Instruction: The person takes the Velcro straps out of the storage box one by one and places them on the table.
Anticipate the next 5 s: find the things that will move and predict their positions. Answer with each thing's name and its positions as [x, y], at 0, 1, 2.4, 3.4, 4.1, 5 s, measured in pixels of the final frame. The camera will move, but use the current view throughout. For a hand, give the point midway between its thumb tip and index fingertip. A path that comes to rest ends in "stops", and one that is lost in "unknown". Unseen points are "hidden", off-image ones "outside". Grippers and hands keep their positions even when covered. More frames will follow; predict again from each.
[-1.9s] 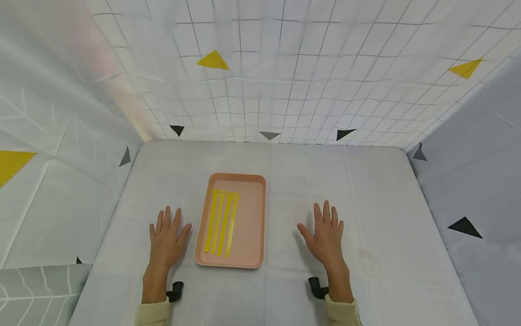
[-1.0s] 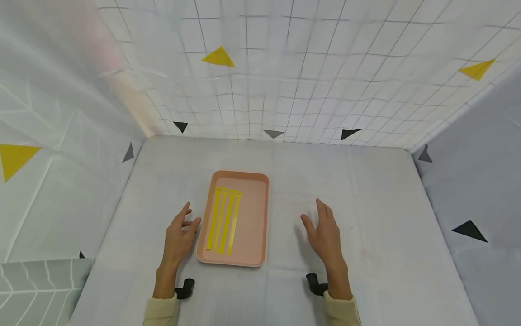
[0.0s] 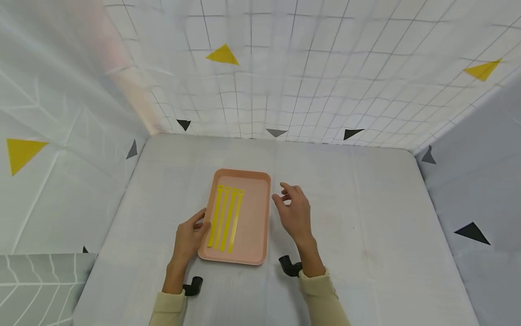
right hand: [282, 190] [252, 185] [248, 190] [248, 190] [248, 197] [246, 192]

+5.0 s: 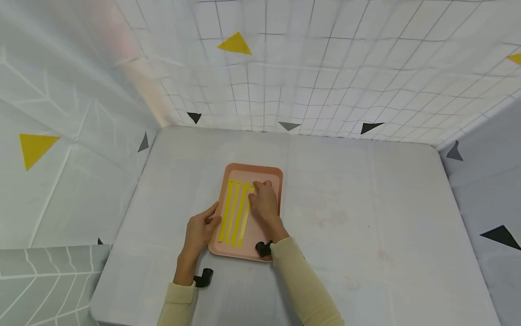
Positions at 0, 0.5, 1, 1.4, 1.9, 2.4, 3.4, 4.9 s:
yellow Velcro strap: [245, 216] [244, 217] [244, 217] [243, 215] [245, 218] [246, 218] [251, 214] [271, 218]
right hand: [258, 188] [257, 192] [257, 190] [256, 188] [257, 191] [257, 191] [261, 187] [280, 187]

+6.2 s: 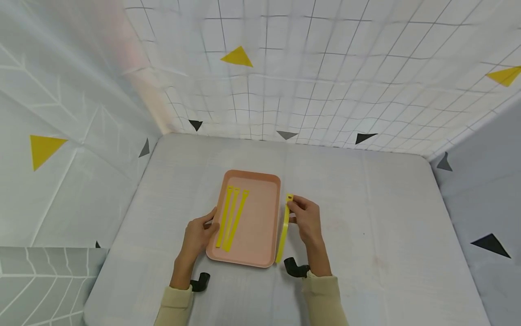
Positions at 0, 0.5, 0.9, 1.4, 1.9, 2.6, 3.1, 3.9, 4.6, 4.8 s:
yellow Velcro strap: [285, 228] [293, 230] [297, 230] stops
right hand: [294, 199] [302, 201] [306, 203] [307, 204] [306, 205] [306, 206] [308, 205] [311, 204] stops

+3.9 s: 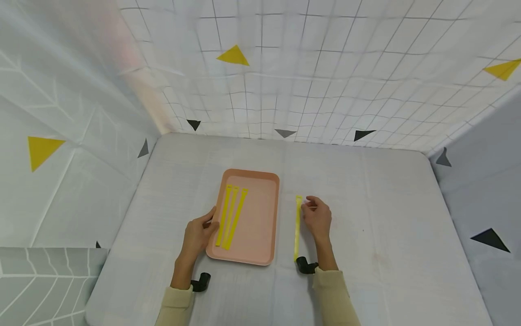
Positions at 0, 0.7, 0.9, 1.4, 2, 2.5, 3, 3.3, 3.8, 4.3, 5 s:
right hand: [310, 201] [310, 200] [310, 199] [311, 196] [311, 194] [308, 193] [305, 192] [302, 192] [297, 192] [292, 192] [284, 191]

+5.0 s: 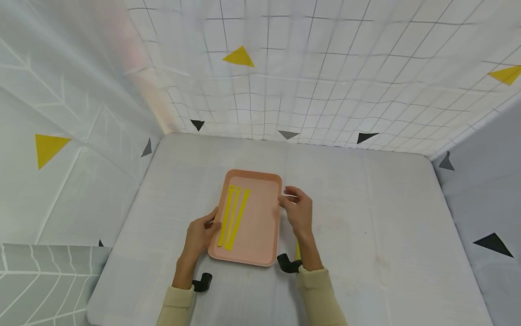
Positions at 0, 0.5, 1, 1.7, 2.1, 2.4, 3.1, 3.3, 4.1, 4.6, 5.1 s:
right hand: [287, 192] [283, 192] [277, 191] [272, 190] [269, 190] [265, 191] [257, 190] [256, 191] [255, 193] stops

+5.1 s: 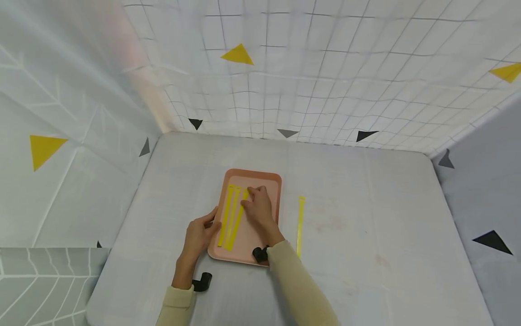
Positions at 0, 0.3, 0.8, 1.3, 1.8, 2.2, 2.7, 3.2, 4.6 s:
yellow Velcro strap: [238, 220] [238, 220] [238, 223] [237, 224] [240, 223] [243, 223] [245, 224] [244, 223] [256, 217]
right hand: [251, 193] [250, 194] [251, 199] [251, 197] [251, 196] [251, 196] [252, 196] [253, 194] [265, 188]

